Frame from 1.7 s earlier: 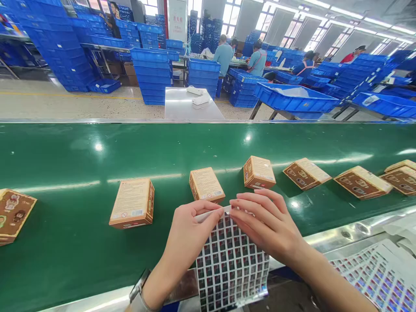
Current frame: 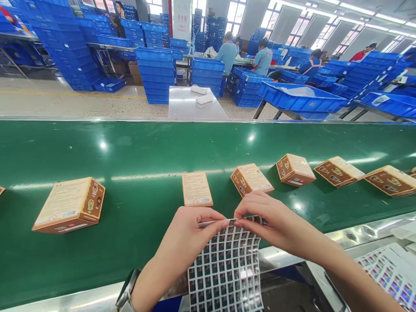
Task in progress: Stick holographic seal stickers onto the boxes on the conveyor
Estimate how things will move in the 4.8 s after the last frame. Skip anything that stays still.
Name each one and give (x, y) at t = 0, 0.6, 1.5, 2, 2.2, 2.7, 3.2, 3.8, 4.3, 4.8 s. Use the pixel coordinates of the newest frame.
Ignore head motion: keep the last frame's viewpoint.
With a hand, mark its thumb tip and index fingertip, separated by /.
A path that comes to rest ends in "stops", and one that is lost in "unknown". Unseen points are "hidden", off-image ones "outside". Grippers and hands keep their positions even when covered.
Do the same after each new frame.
holographic sticker sheet: (225, 267) (205, 266) (240, 263) (237, 267) (226, 277) (200, 281) (181, 287) (197, 276) (168, 286) (141, 298)
left hand: (228, 221)/(232, 228) (207, 220)/(211, 227) (251, 230)/(255, 235) (233, 232)/(235, 234) (224, 235)/(223, 244) (197, 242)/(198, 254) (187, 247)/(190, 258) (206, 238)/(207, 248) (177, 233)/(178, 240) (150, 243)/(154, 257)
right hand: (236, 221)/(239, 227) (228, 205)/(227, 208) (247, 172)/(256, 167) (243, 228)/(245, 233) (232, 235)/(232, 234) (213, 220)/(215, 224) (190, 182)/(191, 185) (211, 173)/(219, 167) (195, 225)/(183, 213) (169, 242)/(156, 244)

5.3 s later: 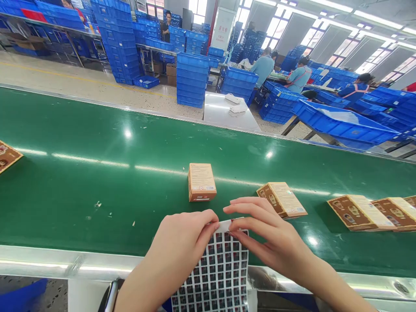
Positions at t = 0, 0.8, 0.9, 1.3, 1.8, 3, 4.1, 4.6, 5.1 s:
holographic sticker sheet: (214, 270) (211, 260) (213, 260) (231, 262) (219, 287) (212, 279) (207, 282) (214, 253) (202, 273)
small holographic seal sticker: hidden hidden hidden hidden hidden (229, 234) (244, 229) (242, 216) (218, 201)
left hand: (214, 221)/(213, 236) (226, 217)/(225, 227) (229, 217)/(228, 227) (241, 218)/(242, 229) (218, 241)/(220, 242) (206, 239)/(210, 253) (221, 303)/(235, 290) (209, 260)/(220, 253) (192, 243)/(195, 248)
right hand: (239, 228)/(232, 234) (231, 171)/(229, 174) (233, 172)/(233, 176) (252, 163)/(257, 161) (232, 239)/(234, 244) (226, 232)/(228, 244) (242, 270)/(246, 232) (240, 249)/(248, 219) (219, 245)/(221, 205)

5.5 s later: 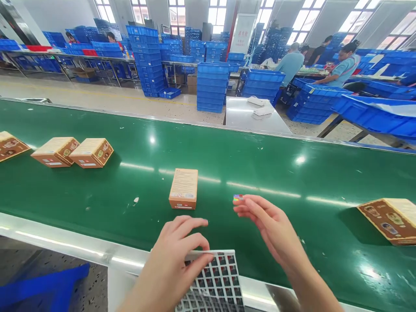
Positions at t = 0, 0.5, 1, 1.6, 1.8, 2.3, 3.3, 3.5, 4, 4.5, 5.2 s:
holographic sticker sheet: (213, 283) (178, 277) (184, 278) (214, 270) (221, 270) (235, 298) (249, 299) (253, 307) (250, 311) (246, 309) (239, 307)
small holographic seal sticker: (237, 198) (192, 176) (202, 184) (232, 177) (315, 210) (315, 210) (315, 210) (315, 210) (315, 210) (315, 210) hidden
small holographic seal sticker: hidden hidden hidden hidden hidden hidden (255, 214) (258, 217) (230, 225) (234, 218) (239, 210)
left hand: (205, 251)/(205, 259) (186, 244)/(183, 251) (198, 243)/(198, 249) (222, 246)/(223, 251) (220, 241)/(221, 247) (229, 244)/(228, 256) (213, 253)/(215, 271) (226, 274)/(224, 259) (234, 274)/(236, 276) (228, 270)/(232, 279) (224, 266)/(226, 267)
right hand: (245, 201)/(237, 200) (202, 174)/(202, 176) (207, 181)/(209, 185) (233, 175)/(240, 171) (246, 189)/(242, 187) (256, 254)/(249, 258) (266, 258)/(255, 216) (270, 253)/(260, 218) (255, 267)/(237, 235) (249, 269)/(230, 235) (258, 269)/(240, 213)

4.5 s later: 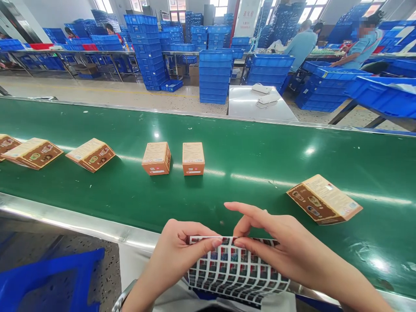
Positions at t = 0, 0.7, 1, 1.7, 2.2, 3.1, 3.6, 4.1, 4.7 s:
holographic sticker sheet: (234, 267) (228, 266) (233, 259) (251, 236) (250, 238) (297, 243) (310, 246) (299, 248) (292, 240)
small holographic seal sticker: (227, 195) (232, 189) (244, 183) (270, 170) (272, 148) hidden hidden hidden hidden
left hand: (221, 238)/(224, 246) (217, 235)/(219, 237) (220, 228)/(222, 229) (234, 208)/(232, 214) (267, 200)/(273, 202) (311, 202)/(313, 205) (277, 197)/(268, 201) (274, 195)/(267, 200) (306, 194)/(298, 200)
right hand: (239, 238)/(222, 208) (247, 237)/(233, 191) (255, 225)/(245, 186) (281, 204)/(269, 173) (274, 145)/(272, 150) (304, 150)/(312, 143) (297, 191)/(288, 185) (285, 195)/(281, 192) (311, 151)/(303, 158)

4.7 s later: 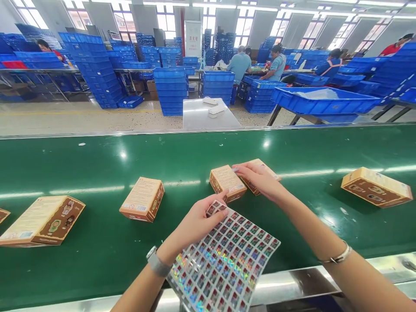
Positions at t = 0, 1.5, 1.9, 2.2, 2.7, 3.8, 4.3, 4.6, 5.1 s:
holographic sticker sheet: (224, 258) (281, 233) (268, 246) (254, 251) (243, 251) (262, 253) (262, 248) (262, 255) (240, 259)
left hand: (231, 211)/(229, 216) (285, 193)/(285, 197) (252, 202)/(249, 210) (240, 205)/(237, 212) (229, 203)/(227, 212) (274, 216)/(262, 218) (269, 207)/(268, 216) (243, 205)/(249, 216) (228, 213)/(237, 217)
right hand: (238, 167)/(236, 172) (281, 161)/(277, 162) (289, 159)/(285, 163) (251, 202)/(246, 198) (245, 204)/(243, 207) (270, 173)/(266, 175) (276, 167)/(280, 165) (256, 202)/(250, 199) (252, 193)/(250, 196)

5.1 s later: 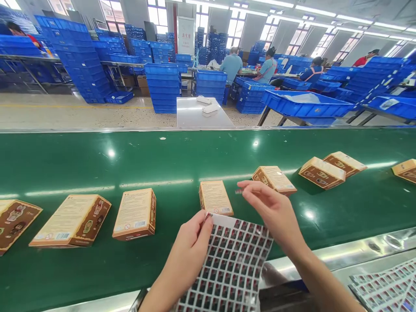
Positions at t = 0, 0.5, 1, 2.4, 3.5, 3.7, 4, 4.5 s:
holographic sticker sheet: (228, 264) (217, 277) (243, 272) (237, 278) (220, 277) (254, 268) (250, 270) (243, 270)
left hand: (216, 216)/(225, 219) (223, 227)/(231, 208) (247, 222)/(256, 224) (233, 242)/(240, 254) (211, 236)/(211, 244) (240, 233)/(235, 235) (245, 231)/(247, 235) (238, 227)/(241, 236)
right hand: (241, 193)/(238, 196) (231, 188)/(232, 195) (254, 179)/(258, 177) (237, 190)/(235, 191) (246, 201)/(244, 193) (260, 231)/(257, 227) (255, 230)/(251, 228) (263, 214)/(261, 217)

